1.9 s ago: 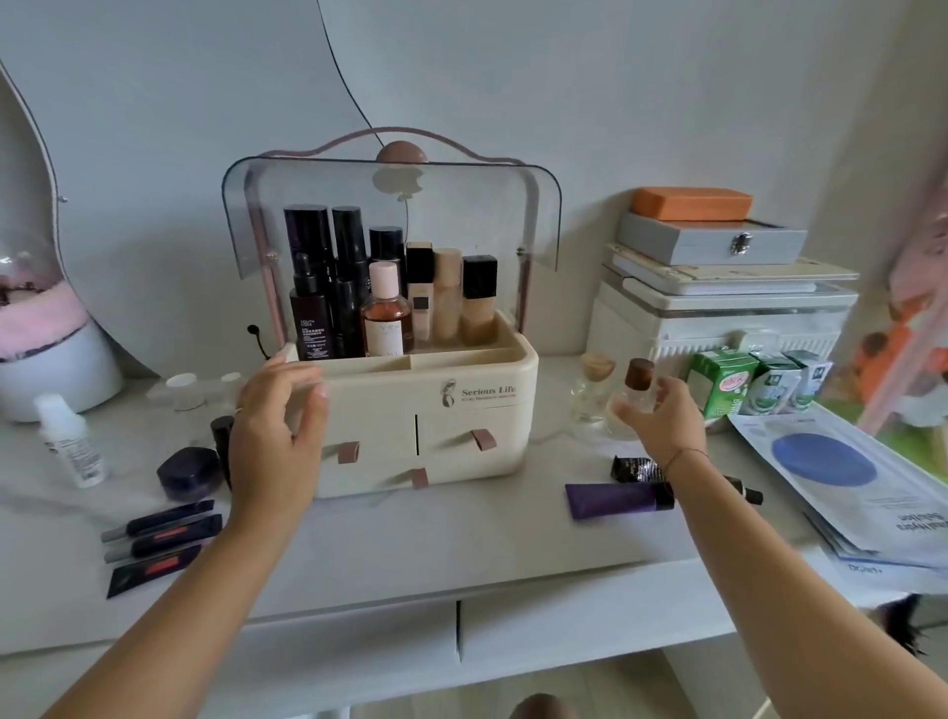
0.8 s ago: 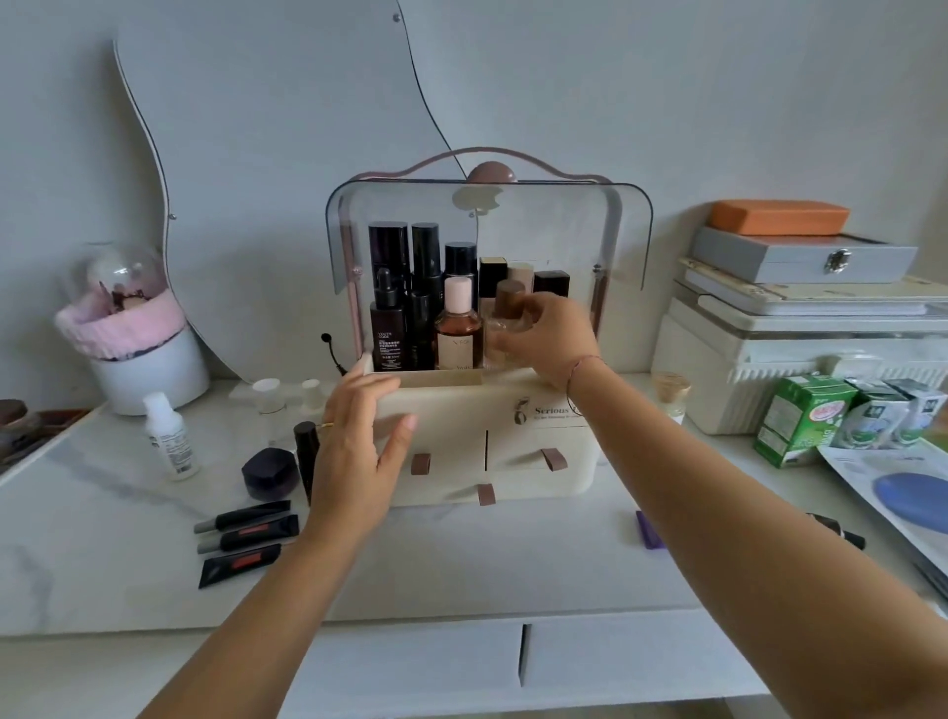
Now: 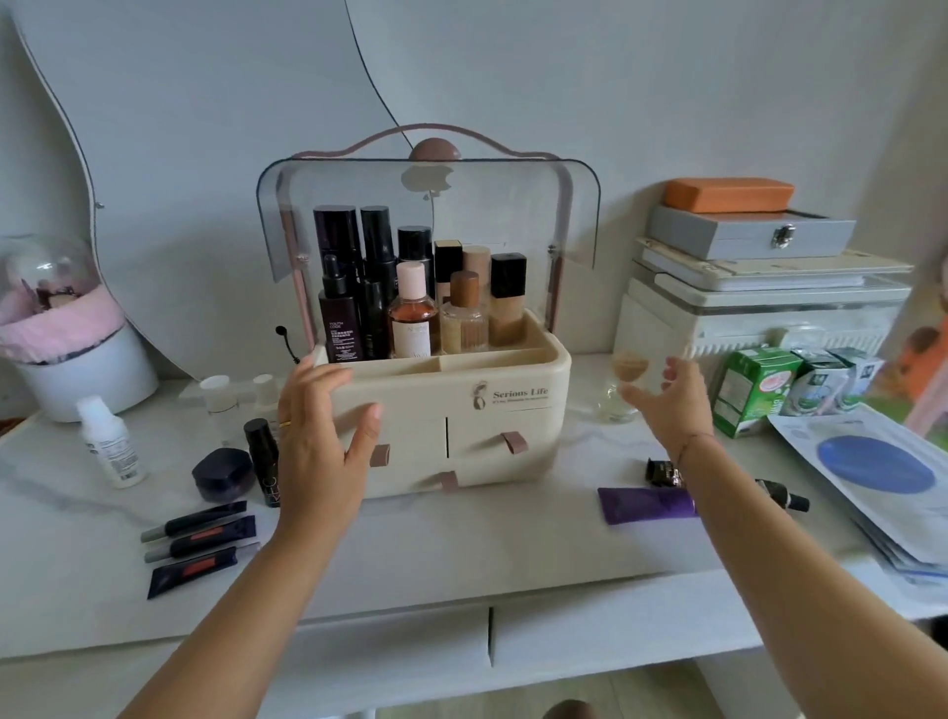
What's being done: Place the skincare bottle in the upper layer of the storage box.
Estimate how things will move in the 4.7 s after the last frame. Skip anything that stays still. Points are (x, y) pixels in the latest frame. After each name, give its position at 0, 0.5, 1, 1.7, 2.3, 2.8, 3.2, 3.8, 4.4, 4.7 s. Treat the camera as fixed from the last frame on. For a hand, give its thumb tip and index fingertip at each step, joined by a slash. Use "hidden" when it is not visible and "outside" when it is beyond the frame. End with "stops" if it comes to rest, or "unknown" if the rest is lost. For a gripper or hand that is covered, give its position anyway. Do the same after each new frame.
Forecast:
round glass bottle with wide beige cap: (624, 387) (623, 387) (538, 305) (504, 312) stops
slim black bottle: (265, 461) (265, 461) (265, 461) (265, 461) (265, 461) (264, 463) (233, 406) (340, 342) (338, 334) (338, 334)
left hand: (375, 399)/(348, 373) (374, 404)/(347, 373) (374, 406)/(349, 371) (371, 408)/(349, 370) (351, 414)/(328, 360) (284, 441)/(264, 404) (244, 388)/(226, 344) (354, 327)/(346, 292) (116, 393)/(65, 386) (137, 444)/(109, 429)
right hand: (619, 385)/(664, 361) (602, 391)/(621, 380) (498, 331)/(530, 284) (500, 316)/(510, 269) (466, 355)/(468, 320) (450, 403)/(446, 370) (452, 404)/(446, 369) (459, 420)/(444, 370) stops

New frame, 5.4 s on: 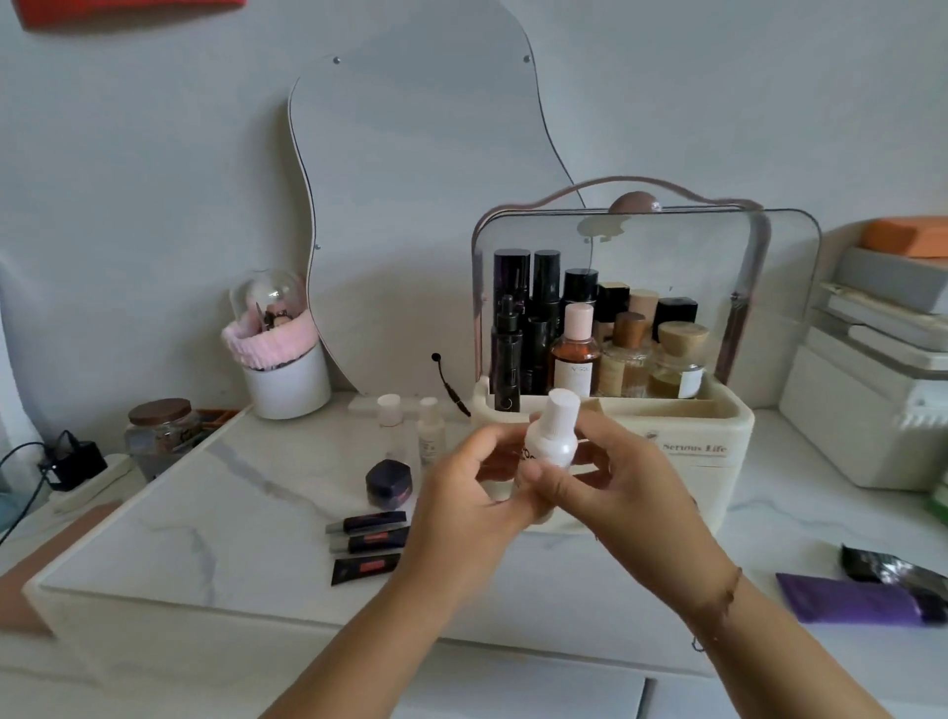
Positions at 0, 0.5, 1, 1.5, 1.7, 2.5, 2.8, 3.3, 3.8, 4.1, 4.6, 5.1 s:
small white bottle: (550, 443) (650, 348) (641, 373) stops
small white bottle: (431, 434) (431, 434) (431, 434) (431, 434) (431, 435) (515, 447) (630, 427) (692, 375) stops
clear bottle with white cap: (391, 426) (391, 426) (391, 426) (391, 426) (391, 426) (391, 426) (391, 426) (391, 426) (391, 426) (391, 425) (397, 410) (538, 385)
left hand: (570, 479)/(550, 429) (522, 444)/(516, 406) (496, 434)/(498, 406) (437, 420)/(414, 397) (444, 421)/(428, 400) (498, 424)/(492, 388) (602, 422)/(593, 385) (570, 443)/(562, 403) (389, 404)/(366, 384) (405, 433)/(394, 415) (424, 415)/(409, 396) (543, 413)/(522, 369)
right hand: (518, 466)/(520, 426) (627, 347)/(642, 330) (623, 391)/(644, 360) (662, 443)/(671, 423) (664, 445)/(670, 423) (572, 486)/(581, 422) (588, 446)/(594, 420) (664, 392)/(681, 374) (669, 387)/(694, 358) (681, 388)/(697, 366) (681, 394)/(737, 354) (520, 421)/(527, 404)

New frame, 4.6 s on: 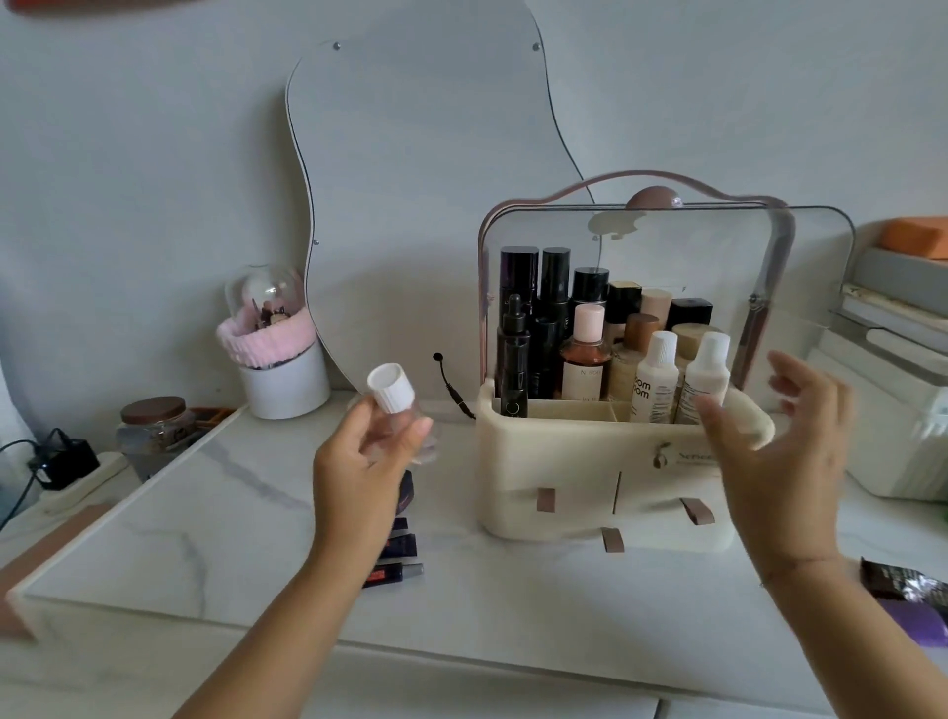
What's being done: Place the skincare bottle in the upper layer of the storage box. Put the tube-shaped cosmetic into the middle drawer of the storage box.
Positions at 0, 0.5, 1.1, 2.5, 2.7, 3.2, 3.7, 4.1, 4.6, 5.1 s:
clear bottle with white cap: (400, 415) (554, 393) (552, 376) stops
dark purple jar: (404, 491) (404, 491) (404, 491) (588, 459) (609, 402) (593, 387) (578, 405) stops
left hand: (428, 420)/(413, 400) (558, 422)/(533, 373) (495, 449)/(485, 397) (585, 475)/(567, 430) (541, 452)/(528, 413) (530, 463)/(527, 418) (533, 455)/(527, 416) (520, 490)/(506, 423) (407, 578)/(395, 506) (401, 551)/(385, 500)
right hand: (700, 401)/(759, 359) (532, 429)/(539, 410) (540, 400)/(556, 395) (572, 499)/(560, 411) (589, 428)/(595, 359) (583, 398)/(590, 366) (604, 407)/(585, 400) (593, 438)/(579, 407) (557, 555)/(571, 536) (542, 543)/(549, 507)

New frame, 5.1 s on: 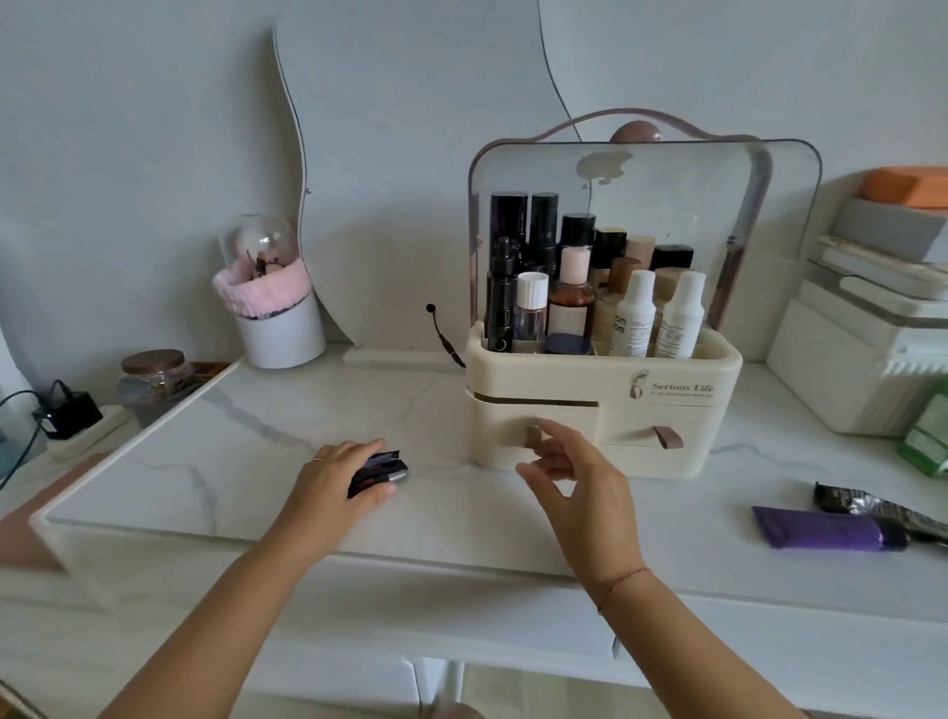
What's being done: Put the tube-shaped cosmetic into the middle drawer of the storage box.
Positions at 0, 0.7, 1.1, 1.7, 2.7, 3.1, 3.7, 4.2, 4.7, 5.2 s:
bunch of small dark tubes: (376, 473) (375, 485) (375, 485) (375, 485) (378, 442) (549, 403) (570, 450) stops
small cream drawer: (533, 426) (535, 423) (541, 466) (551, 492) stops
small cream drawer: (659, 428) (690, 438) (719, 495) (704, 513) stops
purple tube: (828, 529) (828, 529) (828, 529) (828, 529) (828, 529) (828, 529) (828, 529) (828, 529) (864, 522) (720, 464)
left hand: (395, 481)/(380, 437) (532, 432)/(552, 451) (533, 490)/(562, 518) (463, 496)/(484, 530) (386, 455)/(391, 437) (534, 417)/(524, 420) (580, 531)/(543, 386) (624, 516)/(591, 400) (676, 517)/(652, 502) (656, 515)/(638, 493)
right hand: (524, 466)/(531, 433) (676, 455)/(654, 471) (708, 529)/(677, 554) (779, 569)/(683, 612) (574, 625)/(547, 585) (595, 411)/(575, 412) (702, 505)/(698, 450) (822, 494)/(835, 448) (879, 542)/(881, 504) (683, 463)/(700, 445)

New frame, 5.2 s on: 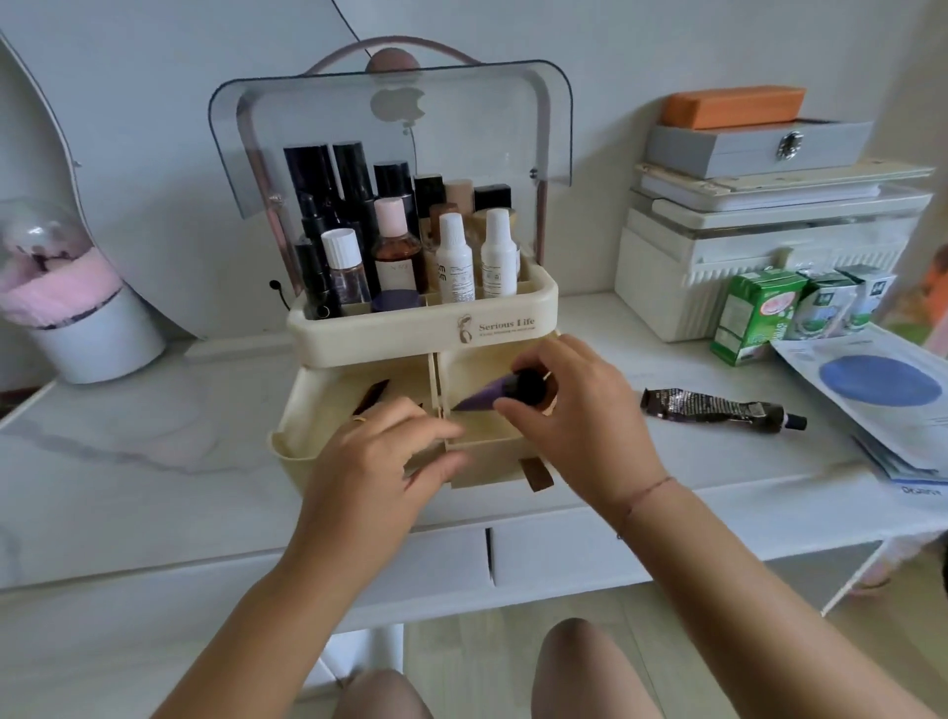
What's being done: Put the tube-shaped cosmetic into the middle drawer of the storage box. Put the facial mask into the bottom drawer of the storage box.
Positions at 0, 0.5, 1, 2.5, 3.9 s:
small cream drawer: (338, 439) (338, 439) (338, 439) (363, 423) (376, 383)
small cream drawer: (496, 448) (496, 448) (496, 448) (511, 402) (497, 365)
purple tube: (504, 391) (478, 400) (478, 400) (478, 400) hidden
dark patterned tube: (721, 409) (721, 409) (711, 406) (516, 367) hidden
left hand: (468, 452)/(460, 434) (468, 445)/(467, 438) (466, 446)/(468, 440) (366, 428)/(318, 388) (332, 406)/(323, 390)
right hand: (500, 396)/(512, 377) (673, 383)/(674, 357) (721, 415)/(730, 409) (519, 408)/(543, 351) (434, 429)/(427, 448)

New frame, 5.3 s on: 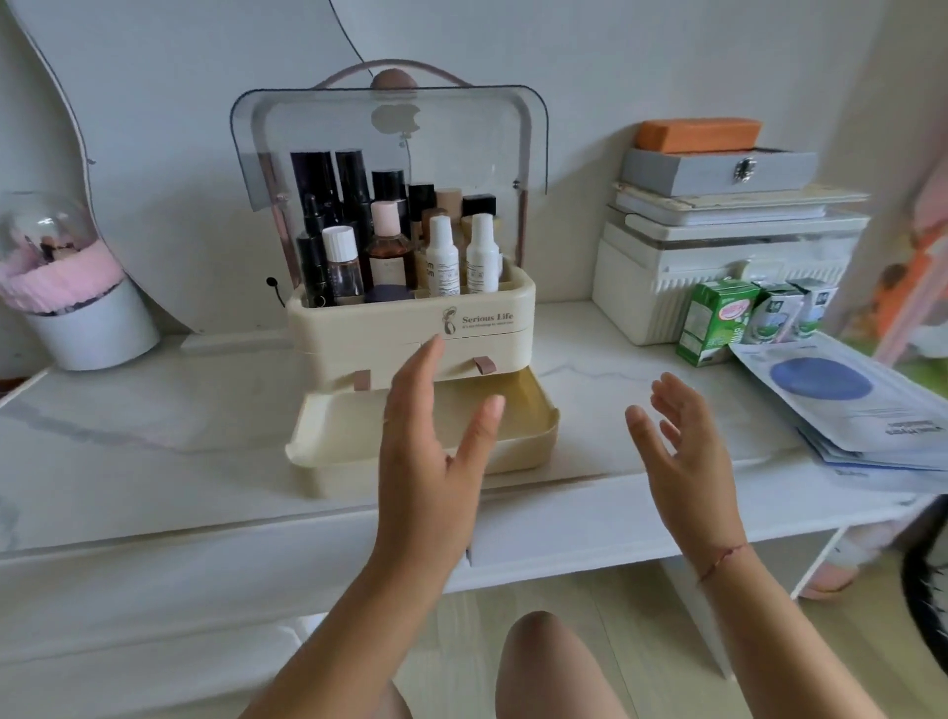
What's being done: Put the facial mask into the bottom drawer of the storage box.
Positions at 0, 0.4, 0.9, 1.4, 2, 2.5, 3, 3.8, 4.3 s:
stack of facial masks with blue circle: (841, 394) (841, 394) (800, 406) (748, 425) (651, 385) (644, 379) (520, 355) (438, 421) (428, 416)
left hand: (495, 394)/(444, 332) (782, 369)/(726, 364) (808, 405)/(798, 416) (771, 428)/(769, 409) (646, 364)/(626, 349) (617, 362)/(599, 347) (447, 317)/(449, 310) (404, 447)/(389, 414) (396, 455)/(390, 434)
right hand: (629, 409)/(656, 373) (874, 373)/(903, 362) (873, 399)/(875, 406) (819, 409)/(853, 385) (724, 387)/(727, 367) (712, 383)/(721, 357) (613, 352)/(604, 336) (486, 427)/(478, 422) (468, 437)/(463, 422)

